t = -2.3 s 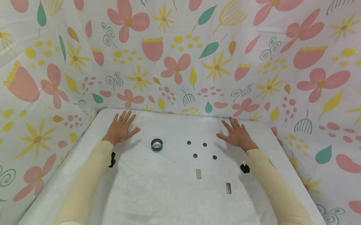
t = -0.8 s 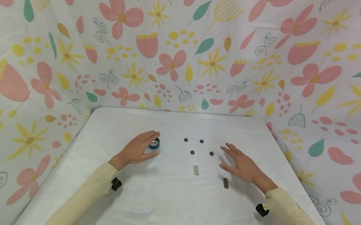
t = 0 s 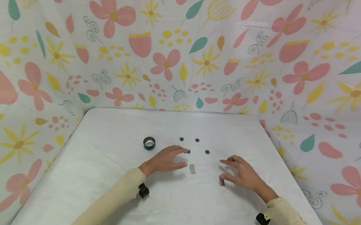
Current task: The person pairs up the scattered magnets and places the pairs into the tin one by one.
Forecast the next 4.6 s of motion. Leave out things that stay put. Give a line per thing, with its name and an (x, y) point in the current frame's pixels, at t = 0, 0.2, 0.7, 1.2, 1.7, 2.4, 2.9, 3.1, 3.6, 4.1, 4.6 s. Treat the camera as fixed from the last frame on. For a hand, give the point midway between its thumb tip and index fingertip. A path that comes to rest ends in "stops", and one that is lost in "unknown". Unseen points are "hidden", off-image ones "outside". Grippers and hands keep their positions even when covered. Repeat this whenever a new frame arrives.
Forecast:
silver rectangular magnet: (192, 169) (192, 169) (193, 169) (193, 169) (193, 170) (196, 171) (199, 171) (199, 171) (202, 172) (204, 172) (206, 173)
silver rectangular magnet: (222, 181) (222, 181) (222, 180) (222, 180) (222, 180) (220, 178) (218, 177) (218, 177) (216, 175) (215, 175) (213, 174)
left hand: (193, 157) (198, 161) (200, 170) (198, 171) (199, 171) (202, 171) (204, 172) (205, 172) (207, 172) (210, 173) (211, 173)
right hand: (226, 169) (227, 172) (226, 180) (227, 181) (227, 181) (225, 179) (223, 178) (222, 178) (221, 177) (220, 177) (218, 176)

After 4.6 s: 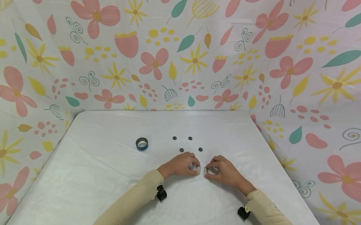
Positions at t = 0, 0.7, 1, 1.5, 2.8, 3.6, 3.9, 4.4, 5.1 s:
left hand: (204, 170) (205, 171) (204, 170) (184, 155) (148, 142) (148, 143) unknown
right hand: (211, 172) (209, 172) (209, 172) (209, 167) (206, 171) (207, 172) (207, 172) (208, 171) (207, 165)

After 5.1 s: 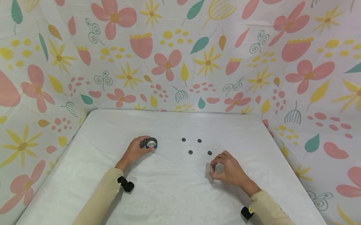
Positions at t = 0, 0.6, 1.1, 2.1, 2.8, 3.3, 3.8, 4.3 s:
silver rectangular magnet: (208, 168) (198, 157) (184, 150) (163, 143) (154, 142) (152, 141) stops
silver rectangular magnet: (213, 169) (202, 158) (188, 150) (167, 143) (158, 142) (156, 141) stops
right hand: (217, 169) (206, 158) (192, 151) (171, 144) (162, 143) (160, 141) stops

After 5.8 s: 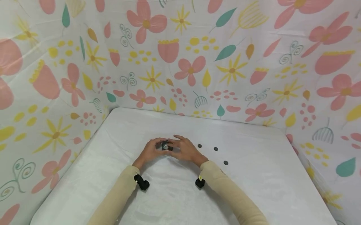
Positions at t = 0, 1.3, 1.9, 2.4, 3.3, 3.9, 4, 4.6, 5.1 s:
dark round magnet: (226, 162) (226, 162) (226, 162) (226, 162) (226, 162) (226, 161) (226, 161) (221, 161) (218, 160)
left hand: (174, 145) (176, 143) (197, 146) (209, 152) (215, 160) (214, 160) (214, 161) (216, 161) (218, 160)
right hand: (173, 148) (188, 145) (224, 148) (235, 158) (234, 164) (233, 164) (232, 164) (227, 162) (225, 162)

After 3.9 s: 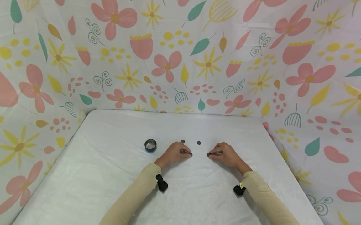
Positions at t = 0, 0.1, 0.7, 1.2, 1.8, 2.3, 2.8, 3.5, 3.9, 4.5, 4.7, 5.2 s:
dark round magnet: (191, 154) (191, 154) (192, 154) (194, 154) (195, 154) (196, 154) (195, 154) (194, 154) (195, 153) (195, 152) (195, 152) (197, 151)
dark round magnet: (209, 154) (209, 154) (203, 154) (201, 154) (199, 154) (199, 154) (199, 154) (198, 153) (197, 153) (197, 152) stops
left hand: (197, 154) (197, 155) (199, 155) (201, 154) (202, 154) (200, 152) (174, 142) (158, 144) stops
right hand: (215, 156) (214, 156) (209, 155) (207, 155) (205, 155) (206, 154) (204, 147) (200, 152) (200, 154) (200, 154) (201, 154) (203, 153)

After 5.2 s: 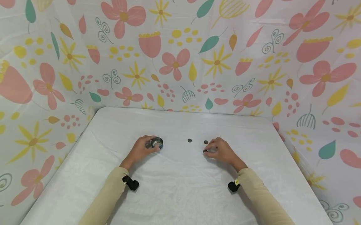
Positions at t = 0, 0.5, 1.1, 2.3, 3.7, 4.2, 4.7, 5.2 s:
dark round magnet: (204, 151) (204, 151) (197, 145) (160, 138) hidden hidden hidden hidden
dark round magnet: (206, 150) (206, 150) (199, 145) (162, 137) hidden hidden hidden hidden
left hand: (164, 143) (164, 143) (163, 143) (163, 142) (163, 142) (168, 134) (191, 134) (198, 137)
right hand: (210, 153) (210, 152) (203, 147) (167, 138) (168, 139) (191, 135) (212, 137) (213, 140)

